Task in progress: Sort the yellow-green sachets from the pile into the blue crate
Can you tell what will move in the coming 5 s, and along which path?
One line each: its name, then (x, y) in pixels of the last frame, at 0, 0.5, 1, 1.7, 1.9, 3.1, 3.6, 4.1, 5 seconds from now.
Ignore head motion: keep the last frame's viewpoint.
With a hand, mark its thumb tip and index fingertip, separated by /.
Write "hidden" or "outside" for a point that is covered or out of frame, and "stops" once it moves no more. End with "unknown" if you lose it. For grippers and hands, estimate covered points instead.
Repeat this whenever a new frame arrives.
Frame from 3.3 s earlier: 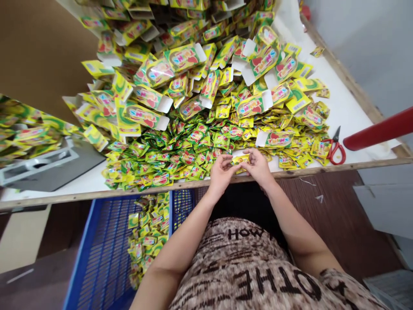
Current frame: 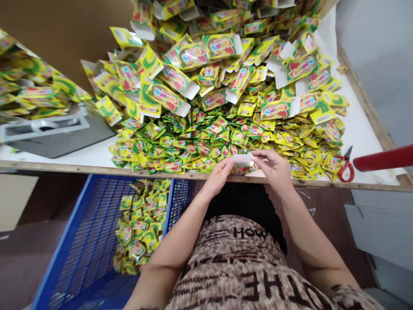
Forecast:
small yellow-green carton: (241, 164) (239, 161) (238, 161) (239, 162) (240, 162) (240, 161) (239, 162) (230, 160) hidden
small bunch of yellow-green sachets: hidden hidden hidden hidden hidden hidden hidden (265, 132) (252, 169)
left hand: (237, 163)/(242, 159) (240, 158)/(240, 151) (241, 158)/(239, 157) (239, 167)/(240, 160) (239, 165)/(240, 161) (240, 161)/(243, 155) (242, 163)/(242, 157) (227, 164)/(229, 156) (230, 161)/(232, 160)
right hand: (249, 161)/(246, 157) (244, 158)/(242, 155) (242, 160)/(242, 158) (243, 164)/(242, 161) (242, 164)/(242, 161) (243, 158)/(244, 158) (246, 162)/(245, 161) (256, 138)/(257, 138) (253, 168)/(251, 165)

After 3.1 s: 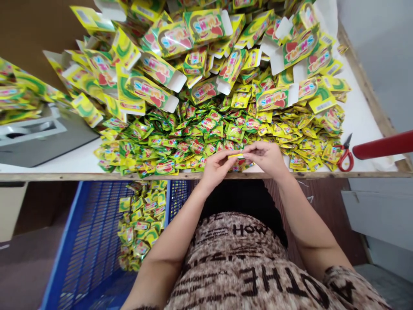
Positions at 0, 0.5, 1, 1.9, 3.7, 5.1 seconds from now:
small yellow-green carton: (237, 158) (235, 160) (226, 158) hidden hidden hidden
small yellow-green carton: (274, 98) (274, 98) (274, 98) (274, 98) (251, 159) (249, 162)
small bunch of yellow-green sachets: hidden hidden (263, 125) (250, 165) hidden hidden
left hand: (236, 159)/(240, 152) (239, 160)/(239, 154) (223, 162)/(224, 154) (226, 159)/(228, 158) (247, 154)/(252, 153) (250, 163)/(252, 156)
right hand: (239, 155)/(241, 155) (243, 159)/(242, 158) (253, 132)/(255, 132) (251, 163)/(249, 161) (259, 155)/(260, 151) (256, 158)/(252, 157)

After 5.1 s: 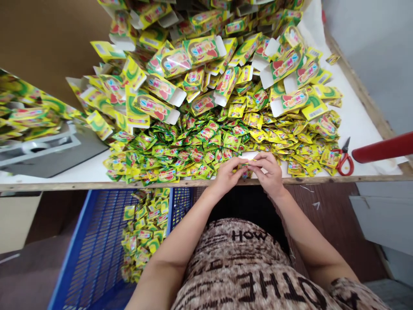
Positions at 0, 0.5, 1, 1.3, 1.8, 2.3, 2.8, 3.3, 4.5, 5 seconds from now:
small yellow-green carton: (245, 169) (166, 224) hidden hidden hidden hidden hidden hidden hidden hidden
small yellow-green carton: (203, 50) (203, 50) (203, 50) (203, 50) (230, 150) (237, 161) (240, 163) stops
small bunch of yellow-green sachets: hidden (256, 134) (232, 143) (252, 161) (269, 134) (255, 152) (247, 151) (244, 155) (240, 161) (239, 158)
left hand: (248, 169)/(249, 163) (173, 213)/(174, 213) (169, 156)/(170, 154) (204, 80)/(191, 67) (224, 162)/(221, 143) (235, 170)/(233, 154) (246, 163)/(244, 157) (241, 163)/(244, 157) (246, 172)/(246, 164) (240, 167)/(243, 164)
right hand: (253, 165)/(250, 164) (253, 137)/(250, 136) (232, 150)/(230, 146) (251, 168)/(247, 166) (264, 139)/(265, 140) (248, 156)/(250, 155) (249, 153)/(249, 149) (246, 157)/(246, 154) (245, 162)/(240, 159) (245, 161)/(238, 155)

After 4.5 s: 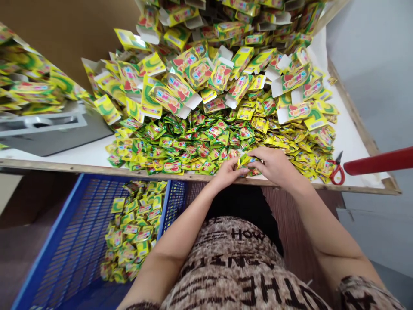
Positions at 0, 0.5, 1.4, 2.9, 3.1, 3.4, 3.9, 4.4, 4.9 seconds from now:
small yellow-green carton: (243, 165) (243, 164) (246, 166) (250, 165) (253, 165) (188, 206) hidden hidden hidden
small bunch of yellow-green sachets: hidden hidden hidden hidden hidden (272, 165) (265, 159) (267, 157) (256, 170)
left hand: (251, 171)/(250, 164) (246, 165)/(248, 163) (246, 165)/(248, 159) (247, 170)/(248, 165) (246, 167)/(248, 160) (190, 198)/(193, 191) (133, 192)/(130, 189) (258, 163)/(255, 160) (240, 130)/(241, 130)
right hand: (251, 161)/(246, 157) (251, 160)/(245, 153) (249, 173)/(244, 166) (250, 166)/(247, 164) (265, 165)/(259, 162) (271, 166)/(276, 163) (268, 161)/(272, 163) (263, 161)/(265, 158) (253, 172)/(254, 168)

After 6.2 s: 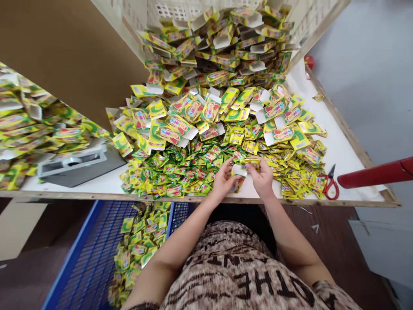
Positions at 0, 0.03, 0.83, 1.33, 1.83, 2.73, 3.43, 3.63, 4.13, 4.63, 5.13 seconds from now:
small yellow-green carton: (238, 176) (239, 175) (232, 184) (232, 184) (235, 184) (234, 186) hidden hidden hidden hidden hidden
small yellow-green carton: (181, 126) (181, 126) (181, 126) (181, 126) (181, 126) (181, 126) (181, 126) (181, 126) (181, 126) (182, 126) (231, 171)
small bunch of yellow-green sachets: hidden hidden hidden hidden hidden hidden (253, 166) (227, 184) (219, 183) (230, 185) (238, 164)
left hand: (241, 176)/(234, 158) (242, 176)/(234, 158) (234, 186)/(235, 181) (232, 184)/(232, 178) (231, 180)/(232, 174) (234, 184)/(237, 178) (167, 221)/(166, 224) (205, 192)/(208, 192) (173, 144)/(178, 141) (188, 130)/(194, 120) (234, 180)/(231, 168)
right hand: (248, 165)/(249, 161) (247, 165)/(247, 161) (238, 181)/(235, 183) (236, 180)/(234, 180) (237, 178)/(234, 177) (245, 167)/(242, 167) (249, 166)/(253, 161) (221, 188)/(224, 185) (219, 189)/(218, 185) (225, 187)/(228, 182) (234, 167)/(233, 164)

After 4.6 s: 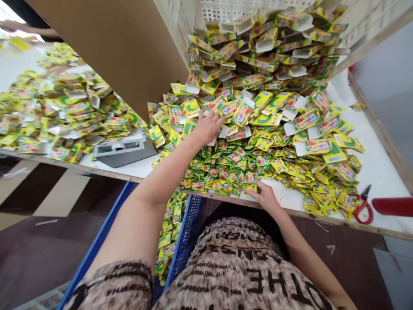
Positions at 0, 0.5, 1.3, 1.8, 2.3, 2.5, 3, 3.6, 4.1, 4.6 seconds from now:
small yellow-green carton: (213, 126) (254, 175) (250, 185) (250, 188) (252, 189) (253, 191) (240, 194) hidden hidden hidden
small yellow-green carton: (201, 134) (201, 134) (201, 134) (201, 134) (201, 134) (201, 134) (201, 134) (201, 134) (207, 136) (253, 178)
small bunch of yellow-green sachets: (252, 189) (264, 170) hidden hidden hidden hidden hidden hidden hidden hidden
small bunch of yellow-green sachets: hidden hidden hidden hidden hidden hidden (276, 157) (268, 159) (260, 161) (261, 172)
left hand: (219, 131)/(225, 121) (257, 184)/(255, 172) (255, 189)/(254, 182) (251, 184)/(252, 178) (253, 188)/(254, 186) (253, 192)/(256, 187) (238, 192)/(242, 186) (156, 202)/(157, 202) (207, 142)/(212, 133) (256, 185)/(252, 173)
right hand: (248, 190)/(250, 185) (260, 172)/(259, 169) (253, 183)/(251, 186) (255, 183)/(252, 180) (256, 188)/(254, 187) (261, 187)/(256, 184) (271, 159)/(269, 155) (234, 158)/(231, 159) (253, 162)/(257, 158) (258, 175)/(255, 172)

